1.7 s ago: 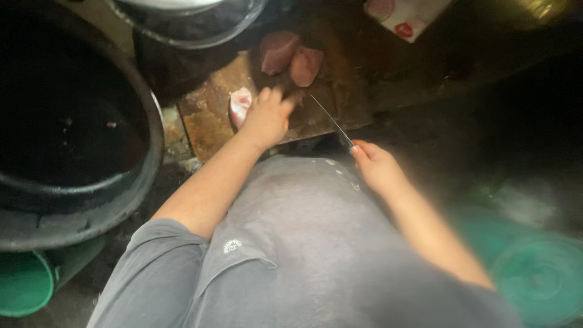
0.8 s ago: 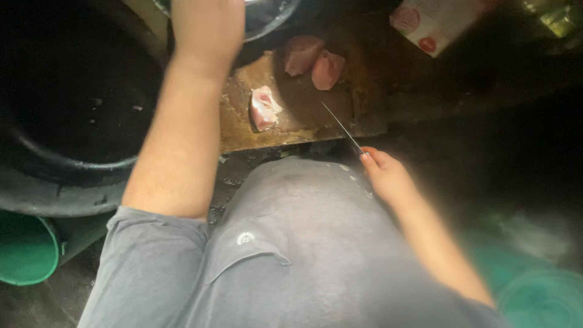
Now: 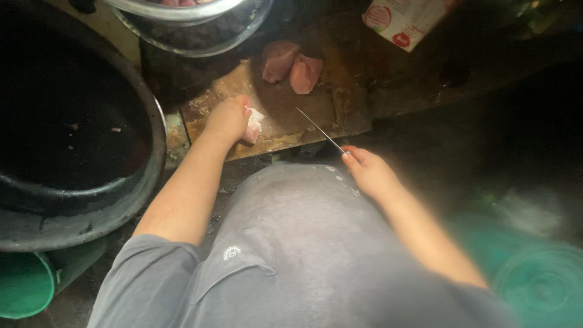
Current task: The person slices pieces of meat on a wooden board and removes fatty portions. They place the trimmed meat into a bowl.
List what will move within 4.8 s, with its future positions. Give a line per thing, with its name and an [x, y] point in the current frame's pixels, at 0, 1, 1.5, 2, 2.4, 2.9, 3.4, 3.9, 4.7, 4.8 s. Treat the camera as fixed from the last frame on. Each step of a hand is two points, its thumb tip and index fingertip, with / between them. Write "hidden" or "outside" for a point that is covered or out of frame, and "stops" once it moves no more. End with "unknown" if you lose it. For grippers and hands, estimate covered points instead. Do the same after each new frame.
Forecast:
blue-handled knife: [328, 138] [337, 139] [335, 139] [332, 138] [332, 138] [330, 136] [306, 142] [308, 126] [323, 130] [324, 130]
small pink piece of meat: [252, 125] [282, 113] [275, 116] [275, 116] [279, 112] [278, 111] [277, 114] [271, 113] [277, 102] [277, 100]
left hand: [249, 111]/[248, 108] [275, 125]/[277, 114] [268, 118]/[264, 116] [267, 124]/[265, 119] [271, 122]/[273, 120] [271, 121]/[269, 115] [270, 127]/[269, 127] [261, 121]/[260, 114] [267, 117]/[269, 101] [267, 114]/[269, 100]
right hand: [344, 157]/[343, 151] [343, 156]/[351, 150] [342, 156]/[349, 149] [341, 158]/[348, 147] [341, 156]/[348, 145] [341, 155]/[344, 140] [322, 156]/[318, 147] [325, 146]/[322, 136] [338, 152]/[335, 142] [338, 152]/[336, 142]

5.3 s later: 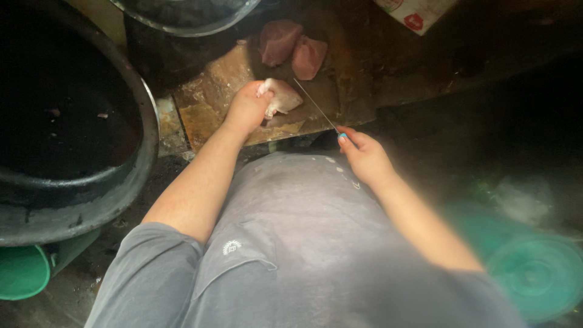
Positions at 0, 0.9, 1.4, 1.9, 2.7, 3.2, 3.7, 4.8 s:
blue-handled knife: [325, 115] [303, 114] [306, 114] [297, 107] [261, 87] [272, 92] [312, 121] [310, 118]
left hand: [274, 93]/[274, 90] [267, 102]/[262, 102] [269, 102]/[261, 102] [267, 105]/[261, 104] [263, 102]/[259, 102] [261, 101]/[259, 101] [257, 110]/[255, 108] [225, 96]/[218, 90]
right hand: [340, 140]/[338, 129] [320, 129]/[328, 136] [322, 129]/[332, 134] [314, 122]/[328, 127] [285, 107]/[294, 106] [293, 109]/[305, 112] [332, 136]/[348, 141] [329, 133]/[343, 135]

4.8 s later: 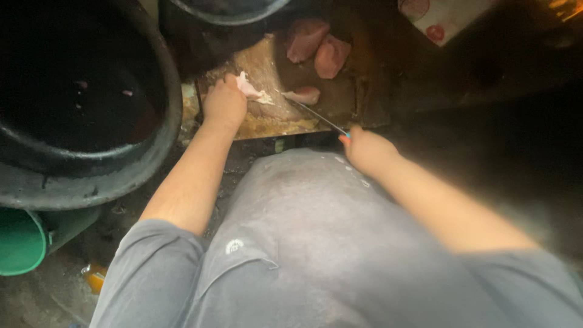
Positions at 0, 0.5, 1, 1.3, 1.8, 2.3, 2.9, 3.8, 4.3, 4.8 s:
blue-handled knife: [323, 119] [349, 133] [343, 124] [316, 116] [297, 96] [323, 123] [303, 99] [297, 98] [328, 127] [349, 121]
small pink piece of meat: [303, 95] [302, 97] [299, 85] [296, 87] [297, 84] [292, 84] [294, 84] [293, 81] [288, 79] [288, 79]
white strip of fat: [251, 89] [232, 85] stops
small pale meat slice: hidden hidden hidden hidden hidden hidden hidden [280, 86] [263, 76] hidden
left hand: [241, 89]/[235, 83] [287, 104]/[294, 90] [282, 96]/[284, 87] [284, 99]/[281, 91] [282, 99]/[281, 95] [275, 92]/[277, 84] [283, 98]/[280, 90] [277, 93]/[276, 88] [261, 82]/[264, 76] outside
right hand: [341, 136]/[355, 140] [358, 150]/[366, 144] [350, 145]/[356, 133] [333, 141]/[327, 119] [311, 115]/[305, 95] [344, 147]/[335, 124] [324, 129]/[314, 104] [319, 130]/[308, 105] [343, 148]/[337, 123] [358, 145]/[362, 118]

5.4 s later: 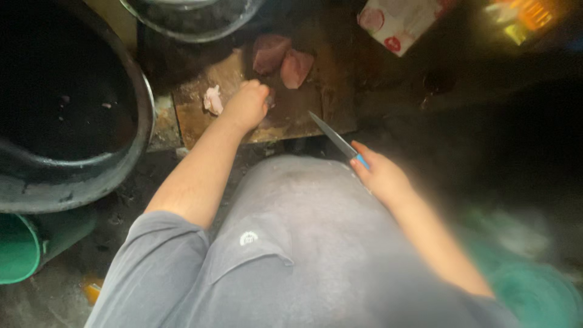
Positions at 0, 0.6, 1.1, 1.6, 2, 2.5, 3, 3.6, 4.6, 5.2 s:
blue-handled knife: [341, 143] [331, 127] [313, 130] [304, 121] [296, 113] [300, 114] [275, 96] [293, 108] [309, 122] [311, 121]
small pink piece of meat: [270, 98] [284, 111] [281, 116] [283, 108] [281, 108] [280, 105] [281, 107] [281, 109] [285, 111] [281, 108]
left hand: [262, 105]/[265, 98] [283, 115]/[281, 104] [276, 118]/[274, 109] [278, 118]/[274, 112] [279, 115]/[276, 106] [278, 111]/[275, 102] [285, 114]/[275, 106] [286, 116]/[274, 113] [287, 118]/[279, 111] [279, 113]/[275, 104]
right hand: [353, 162]/[357, 141] [349, 149]/[345, 138] [329, 141]/[327, 134] [322, 135]/[318, 128] [313, 128]/[312, 118] [318, 133]/[317, 120] [300, 116]/[298, 105] [310, 126]/[307, 117] [325, 141]/[323, 135] [327, 138]/[328, 134]

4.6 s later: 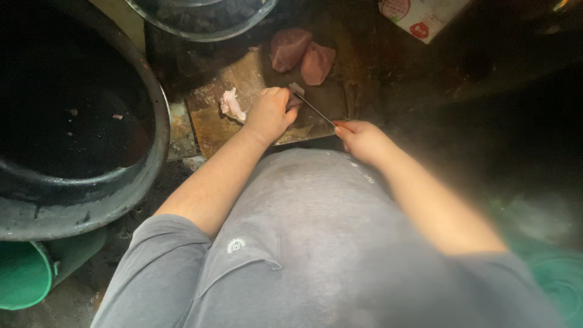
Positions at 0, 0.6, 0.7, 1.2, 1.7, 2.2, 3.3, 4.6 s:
blue-handled knife: [319, 112] [321, 111] [320, 108] [319, 107] [307, 108] [322, 114] [304, 103] [319, 106]
small pink piece of meat: [293, 101] [289, 98] [292, 104] [289, 102] [288, 104] [286, 103] [280, 97] [285, 101]
left hand: [296, 109]/[287, 102] [288, 104]/[283, 94] [290, 117]/[285, 106] [285, 104]/[281, 99] [284, 104]/[282, 100] [285, 104]/[284, 97] [278, 97]/[275, 95] [279, 107]/[283, 91]
right hand: [336, 131]/[333, 125] [338, 128]/[339, 124] [336, 126]/[335, 119] [338, 127]/[335, 120] [320, 117]/[320, 114] [339, 128]/[340, 124] [320, 120]/[310, 101] [342, 127]/[331, 105]

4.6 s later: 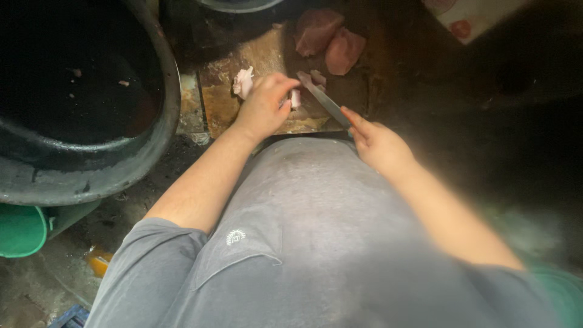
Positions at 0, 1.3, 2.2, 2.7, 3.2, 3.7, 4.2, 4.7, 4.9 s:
blue-handled knife: [331, 108] [319, 113] [372, 124] [384, 122] [374, 127] [363, 121] [356, 118] [333, 108] [314, 105]
small pink piece of meat: [295, 97] [291, 97] [316, 86] [297, 77] hidden hidden hidden hidden hidden
white strip of fat: [243, 83] [243, 83] [243, 83] [243, 83] [243, 83] [257, 101] [281, 73] [283, 94] [284, 95]
left hand: [288, 104]/[294, 87] [289, 98]/[284, 97] [317, 93]/[309, 80] [295, 75]/[301, 69] unknown
right hand: [352, 133]/[344, 108] [335, 130]/[326, 109] [386, 152]/[384, 127] [395, 150]/[397, 127] [388, 149]/[393, 126] [377, 145]/[381, 124] [368, 141]/[371, 122] [352, 129]/[349, 119] [335, 121]/[332, 114]

